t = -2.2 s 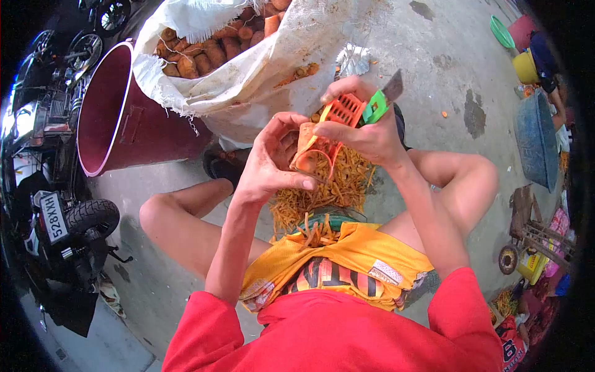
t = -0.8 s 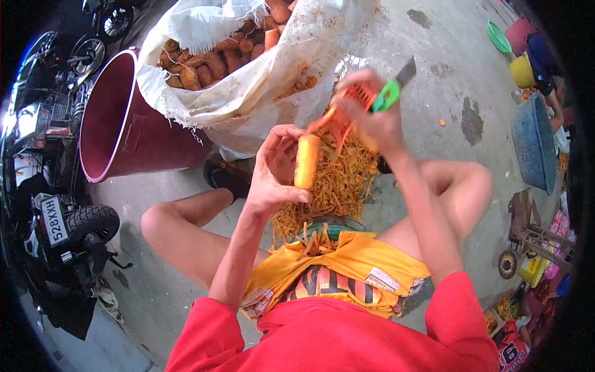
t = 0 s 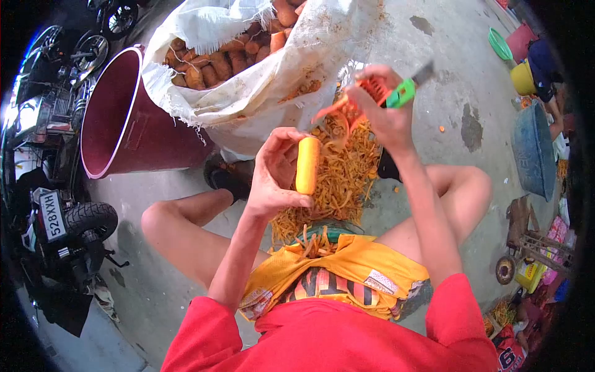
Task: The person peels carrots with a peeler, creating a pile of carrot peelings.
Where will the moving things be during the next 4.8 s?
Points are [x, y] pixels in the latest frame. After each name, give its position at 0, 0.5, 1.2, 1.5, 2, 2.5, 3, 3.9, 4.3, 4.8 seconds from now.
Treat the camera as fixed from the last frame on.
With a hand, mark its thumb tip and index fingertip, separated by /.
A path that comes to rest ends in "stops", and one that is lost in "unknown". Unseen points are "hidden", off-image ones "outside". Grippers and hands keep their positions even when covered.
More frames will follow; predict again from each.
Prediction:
orange plastic peeler: [356, 102] [355, 103] [350, 127] [341, 142] [356, 109] [356, 100] [347, 112] [354, 99] [355, 98] [337, 154]
green-handled knife: [409, 86] [403, 87] [406, 101] [403, 113] [409, 86] [404, 80] [395, 90] [385, 75] [397, 79] [332, 131]
short cylindrical carrot: [308, 166] [314, 175] [312, 167] [313, 170] [310, 167] [311, 172] [313, 171] [318, 179] [307, 172] [288, 142]
left hand: [311, 208]/[302, 138] [311, 214]/[307, 139] [313, 209]/[299, 139] [313, 213]/[302, 137] [309, 211]/[303, 135] [308, 210]/[303, 138] [307, 206]/[304, 138] [317, 211]/[293, 121] [307, 209]/[304, 136] [289, 138]/[304, 147]
right hand: [341, 101]/[350, 87] [336, 107]/[348, 91] [338, 109]/[347, 92] [334, 120]/[344, 105] [338, 102]/[350, 89] [339, 99]/[350, 84] [331, 114]/[341, 97] [338, 99]/[346, 89] [336, 97]/[348, 80] [327, 136]/[335, 126]

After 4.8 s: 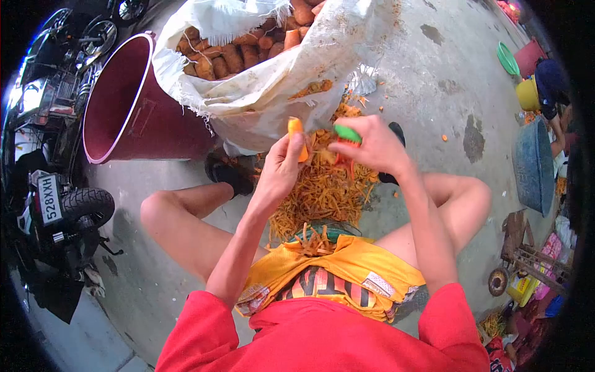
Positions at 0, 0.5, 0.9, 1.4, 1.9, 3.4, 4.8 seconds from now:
orange plastic peeler: [345, 154] [340, 173] [356, 174] [358, 167] [369, 162] [345, 116] [353, 111]
green-handled knife: [342, 131] [327, 136] [345, 133] [344, 130] [359, 121] [374, 106] [385, 103]
short cylindrical carrot: [297, 139] [295, 147] [133, 98] hidden hidden hidden hidden
tapered carrot: [292, 39] [292, 39] [292, 39] [292, 39] [261, 9] [305, 155] [304, 159]
left hand: [299, 134]/[312, 146] [306, 153]/[294, 150] [127, 107]/[151, 84] [270, 29]/[269, 35] [242, 2]/[255, 2] [294, 126]/[315, 129] [298, 130]/[316, 133]
right hand: [337, 136]/[345, 126] [331, 153]/[339, 147] [347, 155]/[360, 148] [349, 152]/[362, 142] [360, 141]/[368, 127] [336, 115]/[346, 103] [341, 109]/[348, 101]

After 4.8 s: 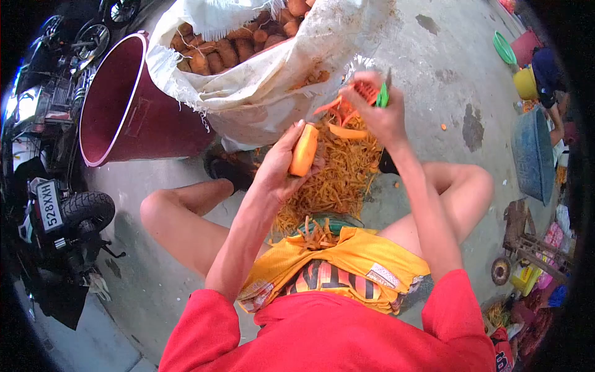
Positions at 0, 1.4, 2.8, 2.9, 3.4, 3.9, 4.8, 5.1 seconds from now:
orange plastic peeler: [351, 100] [322, 150] [322, 147] [350, 98] [319, 149] [359, 96] [336, 128] [324, 145]
green-handled knife: [384, 91] [357, 140] [355, 136] [377, 93] [356, 138] [386, 90] [366, 120] [357, 133]
left hand: [296, 121]/[315, 124] [300, 125]/[317, 130] [298, 126]/[313, 130] [296, 128]/[310, 131] [298, 124]/[315, 128] [300, 131]/[315, 137] [302, 128]/[319, 133] [296, 124]/[315, 129]
right hand: [339, 99]/[346, 91] [326, 122]/[332, 112] [325, 122]/[330, 111] [340, 96]/[344, 90] [324, 124]/[329, 113] [341, 97]/[349, 92] [327, 120]/[332, 109] [325, 119]/[331, 111]

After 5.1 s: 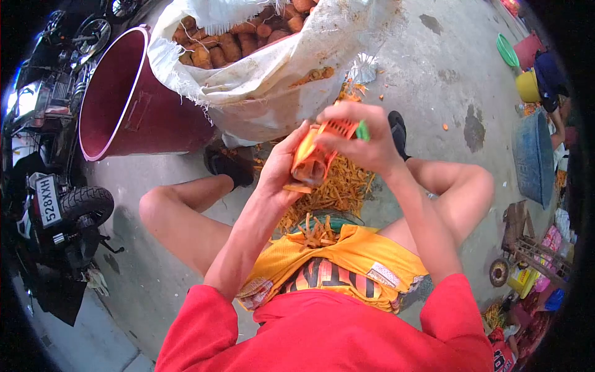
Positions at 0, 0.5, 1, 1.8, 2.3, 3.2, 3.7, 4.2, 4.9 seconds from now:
orange plastic peeler: [328, 141] [358, 97] [332, 132] [359, 98] [346, 114] [337, 139] [341, 160] [352, 149] [350, 152]
green-handled knife: [363, 130] [396, 85] [365, 120] [399, 86] [381, 104] [339, 116] [338, 126] [350, 112] [339, 119]
tapered carrot: [305, 152] [304, 153] [307, 156] [307, 155] [307, 159] [316, 123] [314, 127] [310, 126] [307, 133]
left hand: [300, 120]/[319, 125] [298, 122]/[315, 129] [302, 124]/[317, 128] [307, 123]/[322, 131] [302, 123]/[321, 130] [303, 122]/[309, 121] [320, 130]/[322, 127] [322, 136]/[313, 128] [310, 143]/[296, 139]
right hand: [330, 115]/[336, 108] [341, 99]/[349, 90] [326, 123]/[333, 110] [342, 96]/[352, 82] [337, 107]/[346, 98] [334, 137]/[337, 127] [333, 143]/[333, 132] [351, 130]/[355, 124] [354, 132]/[356, 128]

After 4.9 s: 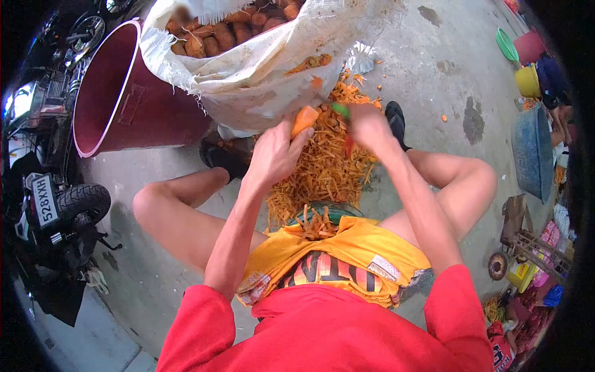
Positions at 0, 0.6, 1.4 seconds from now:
orange plastic peeler: [349, 141] [355, 141] [369, 137]
green-handled knife: [337, 108] [346, 101] [361, 95]
left hand: [308, 132]/[293, 128] [316, 132]/[303, 138] [231, 3]/[236, 9]
right hand: [353, 121]/[354, 117] [355, 120]/[360, 116] [363, 114]/[373, 105]

